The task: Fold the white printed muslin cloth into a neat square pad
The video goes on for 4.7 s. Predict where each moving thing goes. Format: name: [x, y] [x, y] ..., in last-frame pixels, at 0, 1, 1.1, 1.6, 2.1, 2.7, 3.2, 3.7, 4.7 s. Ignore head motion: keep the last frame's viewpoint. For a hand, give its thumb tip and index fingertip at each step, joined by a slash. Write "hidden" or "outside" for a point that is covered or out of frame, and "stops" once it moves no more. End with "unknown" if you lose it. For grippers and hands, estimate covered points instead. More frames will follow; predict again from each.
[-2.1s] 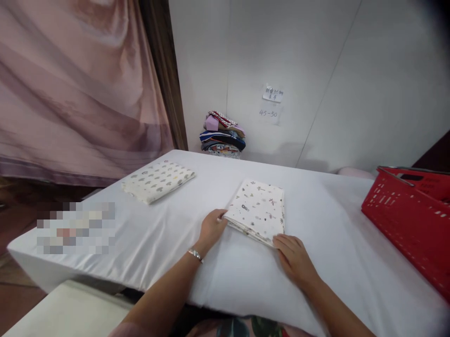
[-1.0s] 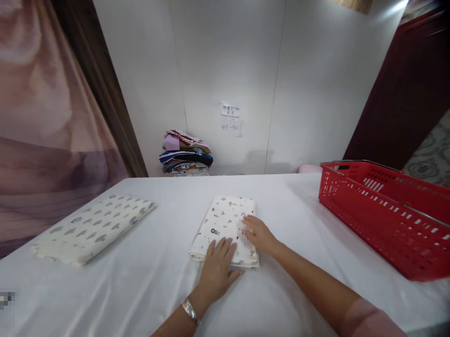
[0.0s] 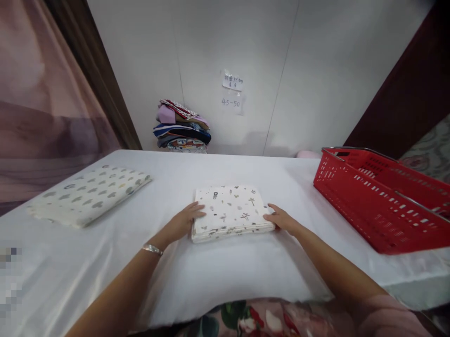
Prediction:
left hand: [192, 219]/[205, 215] [216, 233]/[218, 230] [216, 233]/[218, 231] [214, 233]/[216, 234] [226, 229]/[226, 231] [226, 233]/[227, 232] [227, 233]/[229, 232] [214, 236]/[214, 237] [223, 229]/[222, 222]
right hand: [265, 214]/[266, 204] [265, 223]/[261, 224] [266, 221]/[262, 225] [268, 226]/[263, 227] [262, 225]/[258, 225] [261, 229]/[258, 230] [265, 227]/[259, 228] [265, 230]/[258, 230] [230, 217]/[229, 206]

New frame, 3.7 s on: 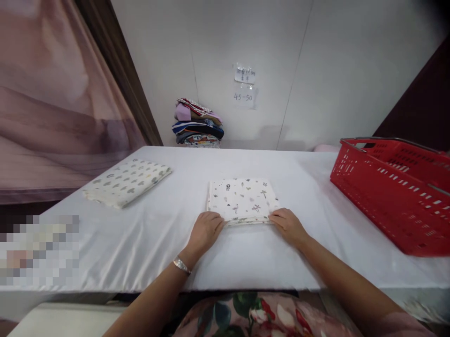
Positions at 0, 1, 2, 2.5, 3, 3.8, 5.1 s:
left hand: [225, 221]/[225, 223] [233, 216]/[233, 210] [212, 217]/[207, 223] [215, 202]/[210, 209] [228, 190]/[223, 181] [221, 188]/[214, 181] [267, 223]/[271, 216]
right hand: [274, 220]/[267, 219] [241, 206]/[240, 197] [255, 195]/[255, 189] [251, 189]/[252, 181] [251, 189]/[253, 181] [258, 186]/[261, 178] [277, 222]/[278, 221]

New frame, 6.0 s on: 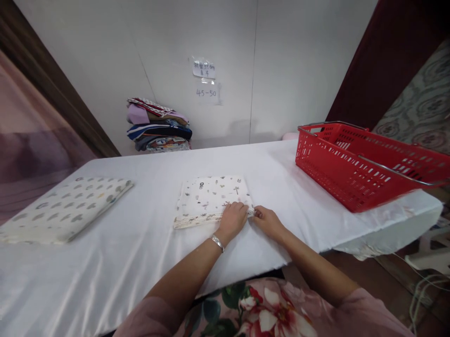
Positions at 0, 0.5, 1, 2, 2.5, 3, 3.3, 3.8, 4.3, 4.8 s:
left hand: [246, 214]/[248, 210] [242, 218]/[246, 211] [193, 224]/[197, 217] [183, 221]/[187, 221] [191, 219]/[194, 221] stops
right hand: [254, 217]/[252, 213] [253, 216]/[250, 209] [253, 217]/[251, 211] [240, 215]/[239, 216] [229, 211]/[229, 218] stops

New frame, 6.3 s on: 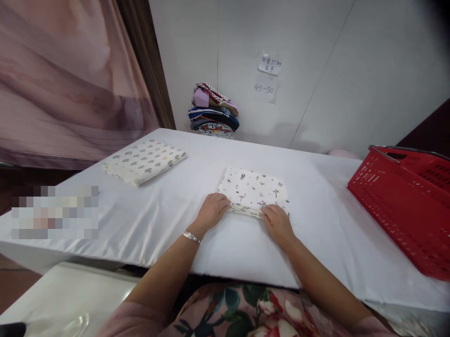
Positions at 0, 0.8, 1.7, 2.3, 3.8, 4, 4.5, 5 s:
white printed muslin cloth: [253, 192] [252, 193] [256, 194] [254, 197] [253, 197] [260, 197] [267, 196] [266, 196]
left hand: [229, 205]/[232, 205] [243, 204]/[245, 197] [244, 194]/[241, 185] [245, 192]/[240, 183] [226, 183]/[222, 184] [232, 189]/[227, 190] [235, 201]/[231, 194] [234, 187]/[230, 185]
right hand: [264, 214]/[260, 212] [263, 217]/[257, 215] [242, 215]/[244, 198] [266, 195]/[270, 187] [278, 202]/[282, 191] [285, 199]/[285, 189] [258, 210]/[255, 198] [240, 226]/[236, 208]

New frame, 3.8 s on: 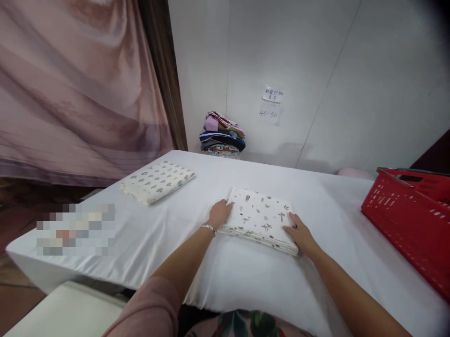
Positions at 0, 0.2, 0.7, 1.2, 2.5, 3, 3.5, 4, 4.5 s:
white printed muslin cloth: [259, 219] [266, 219] [273, 219] stops
left hand: [232, 203]/[227, 204] [237, 210]/[233, 211] [240, 223]/[236, 215] [240, 208]/[235, 205] [233, 223]/[233, 229] [240, 244]/[239, 249] stops
right hand: [286, 226]/[289, 214] [293, 222]/[292, 211] [264, 234]/[261, 220] [245, 252]/[241, 230] [246, 250]/[242, 232] [246, 242]/[241, 239] [248, 240]/[243, 241] [245, 240]/[242, 242] [245, 243]/[242, 241]

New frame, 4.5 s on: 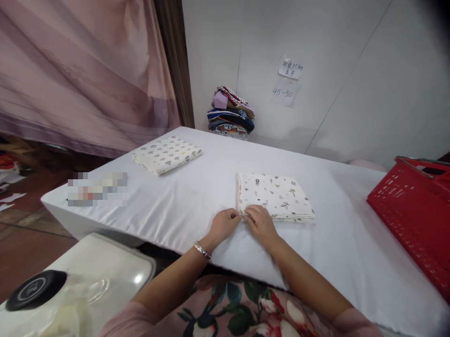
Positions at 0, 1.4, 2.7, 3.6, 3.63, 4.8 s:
white printed muslin cloth: [274, 197] [274, 197] [272, 195] [268, 199] [268, 199] [267, 209]
left hand: [241, 216]/[239, 222] [239, 217]/[239, 222] [244, 206]/[243, 203] [242, 207]/[238, 202] [242, 207]/[238, 202] [256, 195]/[251, 184]
right hand: [246, 216]/[243, 214] [245, 216]/[244, 216] [247, 220]/[241, 216] [303, 206]/[306, 200] [302, 206]/[306, 200] [280, 201]/[286, 193]

